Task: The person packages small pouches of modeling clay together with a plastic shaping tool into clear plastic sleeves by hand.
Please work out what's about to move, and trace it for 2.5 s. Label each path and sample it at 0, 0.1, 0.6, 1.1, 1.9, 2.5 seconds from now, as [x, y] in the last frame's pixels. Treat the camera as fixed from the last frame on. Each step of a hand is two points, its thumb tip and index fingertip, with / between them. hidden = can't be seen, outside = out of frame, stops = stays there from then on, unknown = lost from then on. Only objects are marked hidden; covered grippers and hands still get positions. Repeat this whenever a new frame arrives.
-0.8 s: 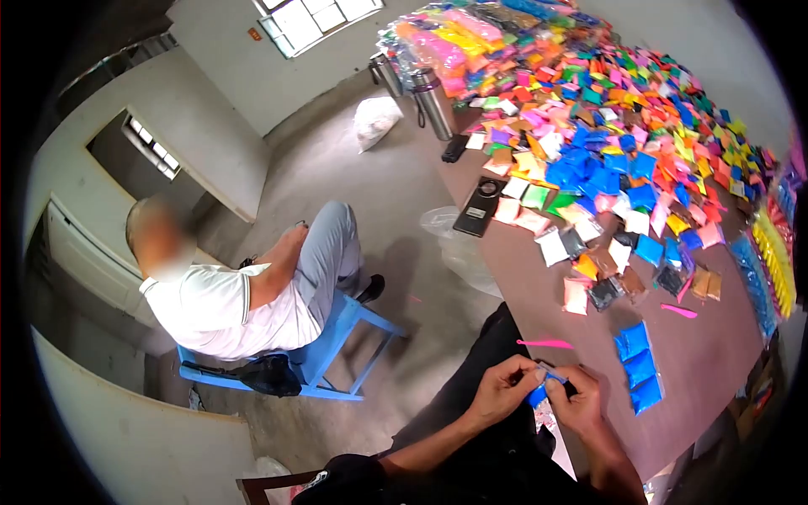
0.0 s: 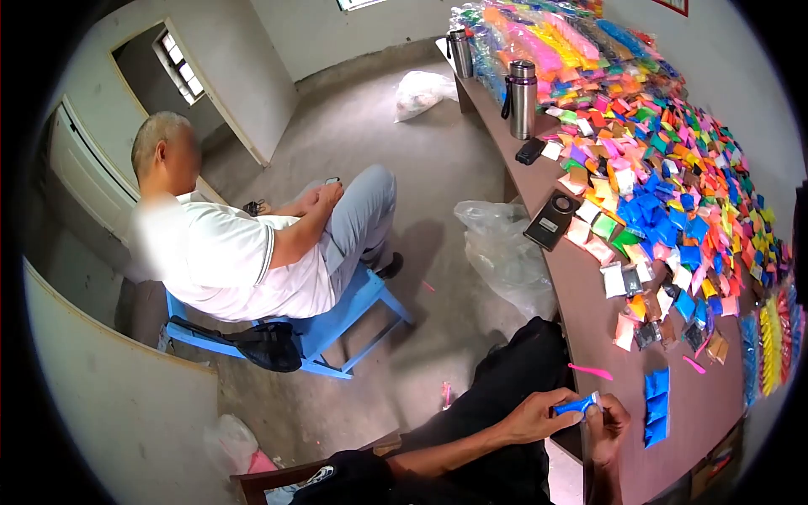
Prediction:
blue clay pouch: [574, 407] [570, 407] [558, 419] [567, 429] [659, 423] [656, 423]
left hand: [579, 414]/[579, 406] [573, 416]/[571, 411] [560, 429]/[562, 419] [562, 440]/[564, 429] [567, 443]/[570, 435] [560, 431]/[561, 425]
right hand: [587, 410]/[590, 407] [587, 409]/[586, 412] [578, 415]/[578, 415] [581, 427]/[574, 425] [675, 417]/[673, 414] [671, 403]/[678, 396]

